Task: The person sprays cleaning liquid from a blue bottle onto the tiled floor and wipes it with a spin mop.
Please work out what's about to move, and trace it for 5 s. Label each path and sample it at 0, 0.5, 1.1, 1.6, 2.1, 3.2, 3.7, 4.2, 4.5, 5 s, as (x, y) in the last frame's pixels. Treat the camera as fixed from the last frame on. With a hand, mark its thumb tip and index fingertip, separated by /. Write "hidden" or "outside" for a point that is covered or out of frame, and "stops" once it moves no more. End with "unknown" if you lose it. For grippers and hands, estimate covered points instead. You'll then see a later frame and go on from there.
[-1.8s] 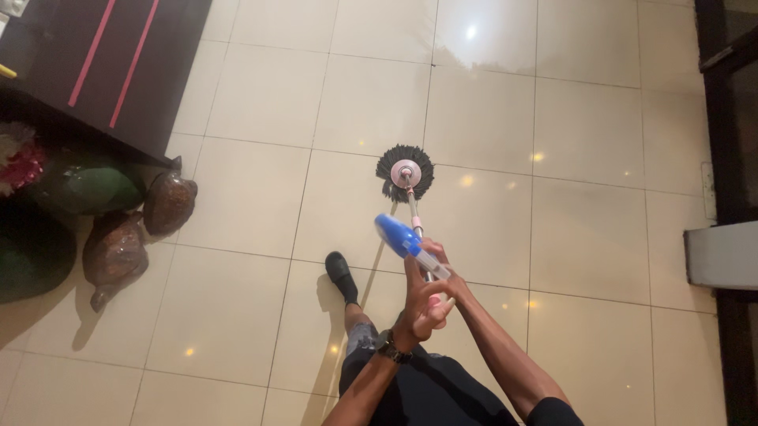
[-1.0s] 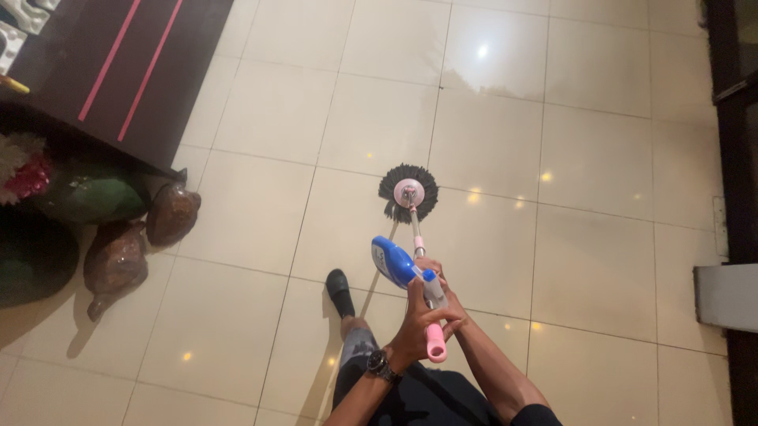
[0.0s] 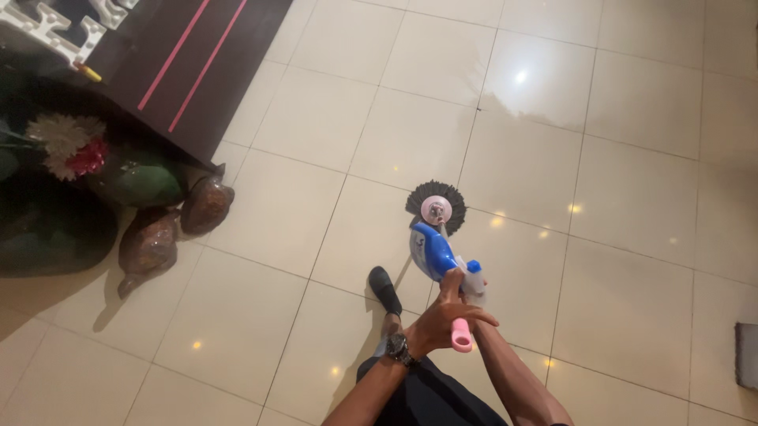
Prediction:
spin mop with pink handle: (436, 211) (436, 214) (430, 210) (432, 213) (424, 240) (459, 183) (447, 195) (434, 217) (430, 222) (437, 194)
blue spray bottle: (438, 256) (428, 285) (436, 281) (419, 291) (409, 332) (468, 199) (455, 225) (410, 295) (409, 315) (424, 281)
left hand: (472, 332)/(491, 322) (465, 349)/(486, 351) (470, 350)/(488, 349) (453, 356)/(466, 353) (446, 409)/(455, 404) (499, 270)/(505, 267) (486, 291)/(492, 288) (446, 371)/(445, 367) (441, 397)/(440, 392) (447, 358)/(445, 354)
right hand: (441, 276)/(445, 274) (437, 291)/(441, 282) (443, 289)/(445, 272) (429, 308)/(438, 282) (419, 344)/(425, 320) (499, 244)/(500, 227) (451, 258)/(449, 244) (417, 318)/(422, 294) (416, 334)/(426, 310) (419, 301)/(423, 289)

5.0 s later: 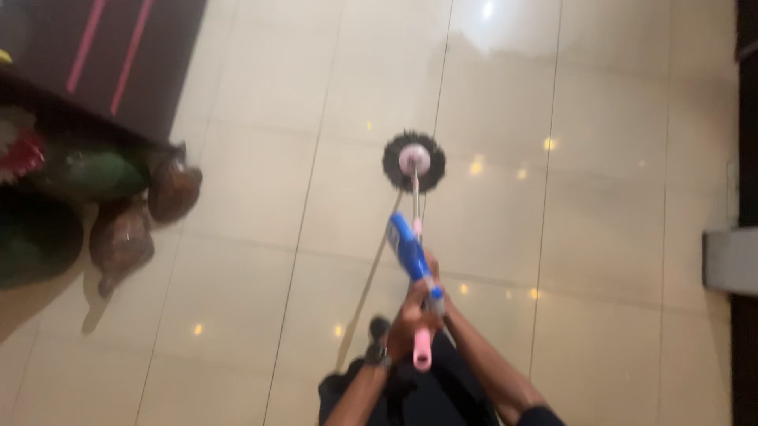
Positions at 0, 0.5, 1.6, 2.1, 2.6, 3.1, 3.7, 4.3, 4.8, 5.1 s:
spin mop with pink handle: (413, 160) (411, 144) (444, 18) outside (433, 11) (407, 80) (404, 66) outside outside outside
blue spray bottle: (410, 252) (403, 231) (445, 82) (445, 51) (422, 69) (380, 130) (403, 133) (409, 53) outside outside
left hand: (441, 323)/(438, 320) (441, 298)/(437, 296) (488, 134)/(483, 133) (480, 96)/(479, 92) (462, 112)/(469, 106) (423, 180)/(429, 174) (449, 187)/(457, 182) (452, 93)/(464, 76) (450, 20)/outside (455, 24)/outside
right hand: (409, 269)/(411, 257) (410, 248)/(411, 239) (443, 124)/(442, 114) (446, 96)/(444, 89) (433, 101)/(433, 99) (401, 175)/(401, 160) (415, 182)/(417, 170) (422, 107)/(423, 103) (414, 49)/(411, 35) (415, 54)/(419, 50)

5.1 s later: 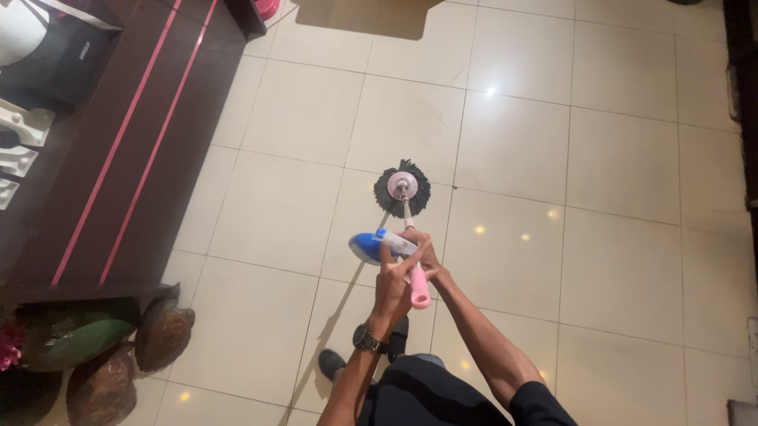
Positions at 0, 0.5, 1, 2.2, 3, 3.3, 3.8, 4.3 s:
spin mop with pink handle: (403, 187) (389, 230) (360, 287) (386, 171) (381, 166) (350, 214) (314, 258) (325, 215)
blue spray bottle: (374, 246) (371, 268) (305, 378) (365, 242) (351, 248) (308, 294) (269, 347) (292, 304)
left hand: (435, 275)/(430, 245) (411, 312)/(423, 293) (367, 395)/(384, 390) (406, 285)/(431, 266) (396, 286)/(413, 271) (359, 332)/(369, 322) (327, 389)/(333, 380) (336, 352)/(351, 342)
right hand: (399, 252)/(403, 245) (386, 291)/(391, 292) (361, 351)/(366, 350) (392, 252)/(395, 251) (379, 248)/(377, 245) (353, 279)/(350, 277) (328, 325)/(328, 325) (339, 296)/(342, 296)

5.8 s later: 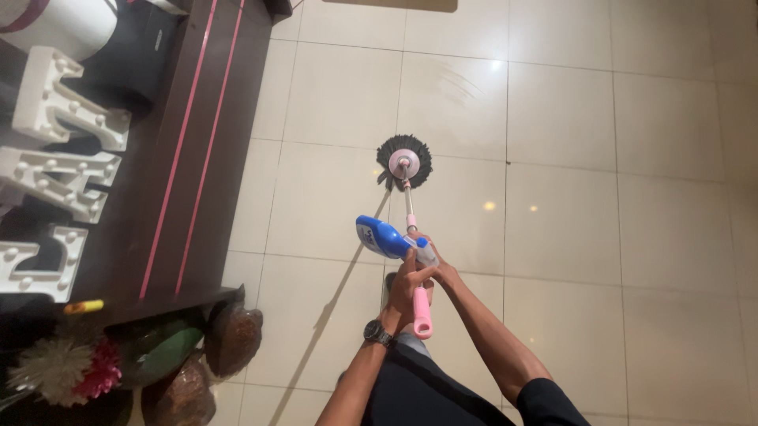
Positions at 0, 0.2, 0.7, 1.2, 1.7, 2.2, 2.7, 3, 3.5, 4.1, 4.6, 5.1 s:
spin mop with pink handle: (404, 164) (386, 207) (355, 281) (370, 256) (421, 198) (434, 205) (409, 210) (395, 210) (385, 205) (384, 209) (390, 208) (399, 215)
blue spray bottle: (388, 239) (365, 282) (309, 354) (310, 332) (390, 251) (376, 263) (322, 283) (309, 293) (303, 295) (279, 306) (315, 317) (316, 331)
left hand: (427, 283)/(436, 272) (405, 329)/(413, 315) (351, 406)/(359, 399) (352, 386)/(355, 385) (412, 267)/(378, 235) (380, 243)/(363, 226) (328, 254)/(326, 265) (316, 260)/(313, 274) (307, 254)/(306, 269) (273, 264)/(277, 278) (320, 268)/(319, 281) (302, 290)/(306, 304)
right hand: (402, 250)/(405, 244) (388, 265)/(388, 264) (359, 340)/(357, 330) (351, 330)/(355, 322) (438, 222)/(447, 226) (449, 201)/(456, 206) (439, 195)/(447, 217) (418, 198)/(426, 220) (414, 200)/(420, 219) (409, 201)/(416, 217) (401, 212)/(411, 231) (421, 215)/(433, 231)

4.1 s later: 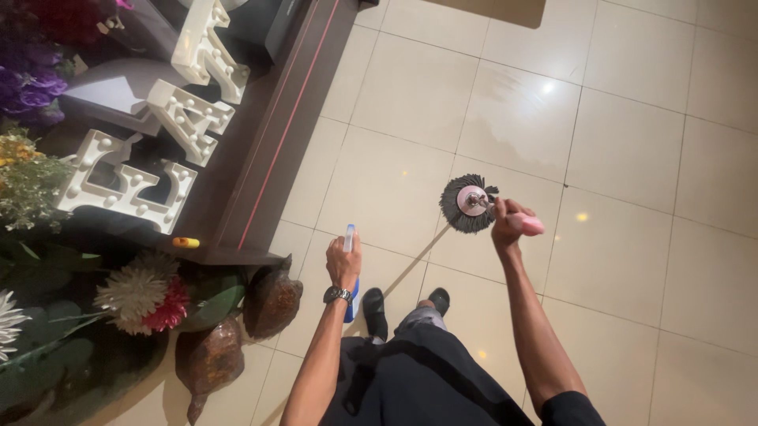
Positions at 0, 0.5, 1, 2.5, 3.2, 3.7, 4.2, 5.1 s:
spin mop with pink handle: (471, 201) (479, 202) (485, 210) (498, 210) (514, 204) (516, 216) (538, 232) (490, 292)
blue spray bottle: (351, 272) (384, 289) (379, 304) (389, 326) (471, 262) (523, 253) (566, 303) (568, 405)
left hand: (354, 231)/(352, 246) (399, 245)/(392, 257) (374, 262)/(372, 276) (376, 284)/(378, 301) (494, 260)/(463, 240) (584, 280)/(525, 245) (610, 334)/(564, 293) outside/(623, 415)
right hand: (499, 198)/(501, 215) (490, 207)/(495, 227) (507, 214)/(515, 231) (492, 226)/(505, 236) (512, 230)/(522, 234) (516, 260)/(518, 253) (509, 286)/(498, 270) (505, 340)/(503, 337)

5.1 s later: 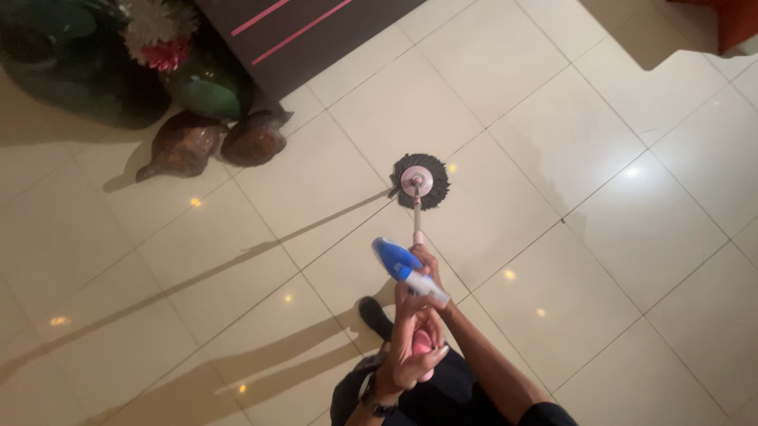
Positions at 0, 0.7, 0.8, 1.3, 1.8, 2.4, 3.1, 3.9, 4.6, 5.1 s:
spin mop with pink handle: (417, 181) (453, 136) (463, 121) (504, 74) (525, 119) (482, 171) (399, 162) (420, 145) (418, 128) (415, 118)
blue spray bottle: (402, 264) (446, 208) (455, 192) (492, 138) (492, 156) (435, 239) (398, 247) (426, 211) (396, 175) (389, 167)
left hand: (439, 345)/(439, 298) (467, 288)/(483, 257) (476, 270)/(490, 241) (500, 205)/(516, 201) (493, 220)/(506, 217) (431, 313)/(449, 317) (431, 293)/(441, 293) (428, 208)/(403, 195) (396, 139)/(392, 146) (382, 122)/(378, 129)
right hand: (406, 259)/(406, 257) (434, 223)/(434, 220) (440, 211)/(440, 208) (468, 172)/(467, 172) (475, 194)/(479, 199) (439, 242)/(440, 242) (401, 242)/(402, 236) (447, 228)/(456, 227) (428, 165)/(440, 167) (422, 139)/(433, 145)

